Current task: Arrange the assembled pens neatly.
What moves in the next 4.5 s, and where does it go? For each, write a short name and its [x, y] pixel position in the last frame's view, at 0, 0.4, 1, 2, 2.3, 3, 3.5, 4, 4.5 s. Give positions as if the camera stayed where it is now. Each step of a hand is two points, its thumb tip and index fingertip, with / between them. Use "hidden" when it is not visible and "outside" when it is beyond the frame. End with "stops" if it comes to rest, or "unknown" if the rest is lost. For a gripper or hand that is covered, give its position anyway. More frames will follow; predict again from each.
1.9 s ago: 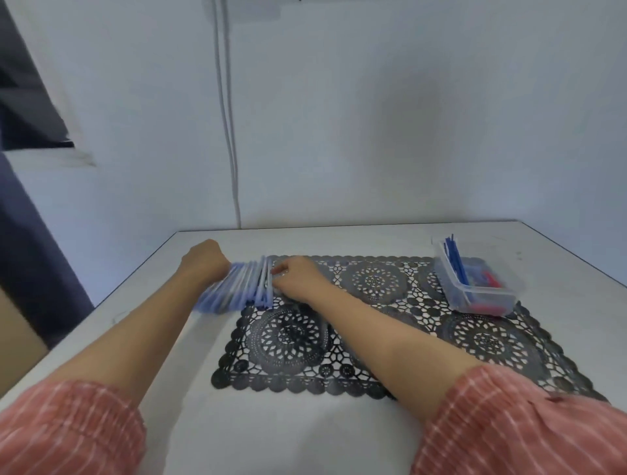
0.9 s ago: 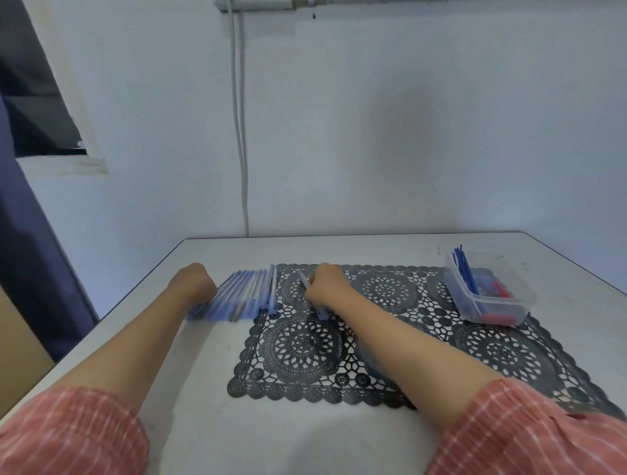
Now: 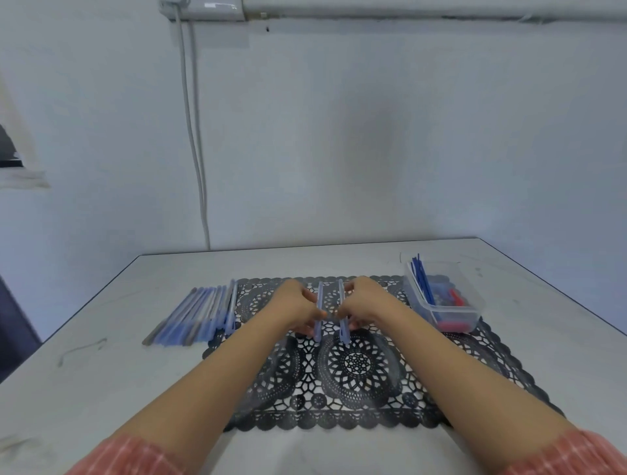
blue-capped pen: [344, 312] [341, 321] [340, 332] stops
blue-capped pen: [319, 312] [335, 319] [330, 332] stops
blue-capped pen: [232, 308] [232, 308] [232, 308] [249, 322] [288, 302] [353, 324] [349, 324] stops
gray-capped pen: [169, 315] [169, 315] [169, 315] [162, 311] [185, 281] [315, 318] [327, 326] stops
blue-capped pen: [176, 316] [176, 316] [176, 316] [176, 316] [176, 316] [176, 316] [176, 316] [176, 316] [166, 328]
left hand: [328, 316]/[315, 303] [332, 317]/[328, 316] [255, 286]/[259, 286] [153, 316]/[152, 312] [192, 286]/[192, 284] [311, 320]/[312, 320] [316, 318]/[318, 327] [261, 284]/[265, 292] [166, 314]/[166, 313]
right hand: [339, 315]/[343, 298] [338, 324]/[345, 311] [286, 301]/[276, 290] [249, 313]/[251, 310] [279, 306]/[283, 273] [346, 316]/[342, 297] [351, 315]/[344, 309] [297, 295]/[288, 286] [229, 309]/[228, 312]

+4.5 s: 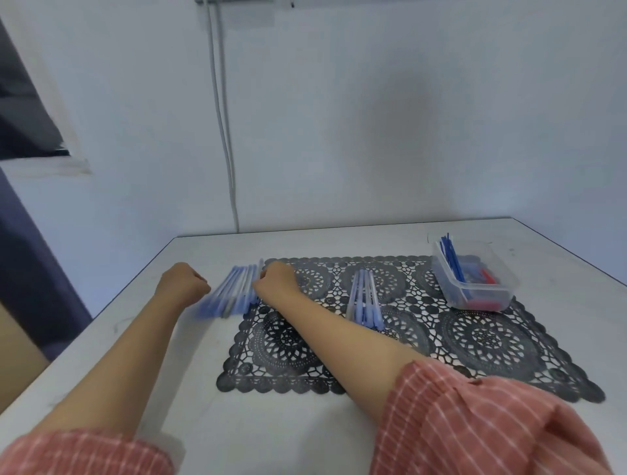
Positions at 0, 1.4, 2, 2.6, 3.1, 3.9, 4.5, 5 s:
blue-capped pen: [258, 280] [392, 294] [384, 302] [387, 303] stops
blue-capped pen: [204, 302] [343, 293] [353, 299] stops
blue-capped pen: [248, 289] [248, 289] [248, 289] [248, 289] [248, 289] [272, 283] [376, 273] [390, 298]
blue-capped pen: [219, 292] [219, 292] [219, 292] [219, 292] [220, 293] [220, 277] [323, 277] [338, 298]
left hand: [203, 289]/[202, 289] [329, 304]/[329, 300] [344, 303]/[343, 306] [279, 275]/[287, 279] [209, 295]/[216, 294] [206, 293]/[209, 294] [312, 291]/[310, 290] [329, 305]/[323, 302]
right hand: [260, 286]/[260, 288] [390, 300]/[390, 283] [383, 301]/[381, 294] [320, 283]/[307, 277] [261, 285]/[254, 287] [273, 291]/[272, 285] [370, 272]/[373, 248] [390, 302]/[393, 287]

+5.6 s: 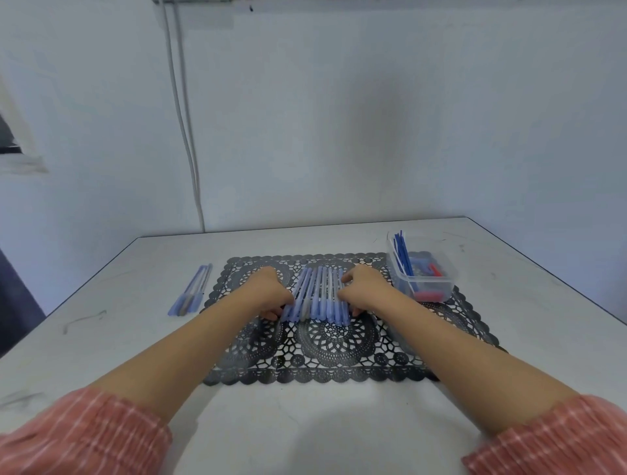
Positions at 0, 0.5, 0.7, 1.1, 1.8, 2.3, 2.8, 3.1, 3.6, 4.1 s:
blue-capped pen: [201, 288] [201, 288] [201, 288] [198, 291] [211, 277] [312, 257] [356, 284] [355, 290] [348, 294] hidden
blue-capped pen: [185, 291] [185, 291] [185, 291] [183, 291] [181, 271] [255, 275] [280, 299] [284, 299] [285, 299] [279, 305]
left hand: [290, 300]/[284, 298] [200, 265]/[200, 267] [180, 277]/[175, 278] [176, 305]/[172, 305] [178, 289]/[173, 294] [253, 288]/[244, 294] [275, 308]/[271, 306] [277, 311]/[275, 311] [272, 302]/[271, 313] [185, 280]/[187, 269]
right hand: [344, 292]/[346, 283] [253, 261]/[248, 257] [223, 272]/[223, 272] [206, 283]/[201, 291] [219, 284]/[215, 285] [312, 266]/[305, 255] [358, 297]/[351, 281] [357, 297]/[353, 285] [352, 302]/[344, 300] [287, 282]/[277, 262]

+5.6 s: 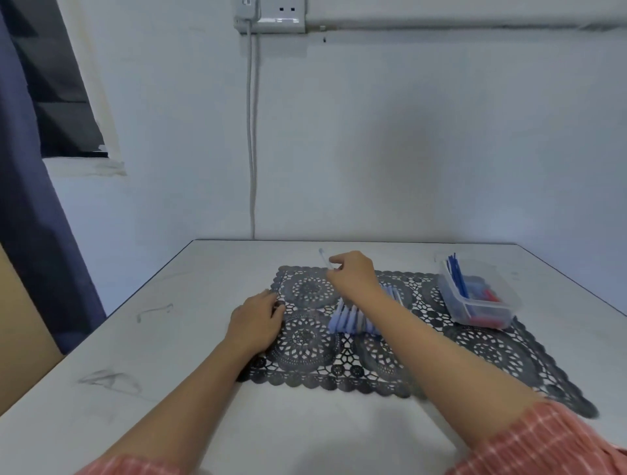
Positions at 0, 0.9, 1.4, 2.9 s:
gray-capped pen: [333, 268] [417, 314] [414, 315] [409, 314]
right hand: [330, 268]/[332, 253] [414, 311]/[411, 309] [415, 308]/[409, 311] [457, 303]/[458, 292]

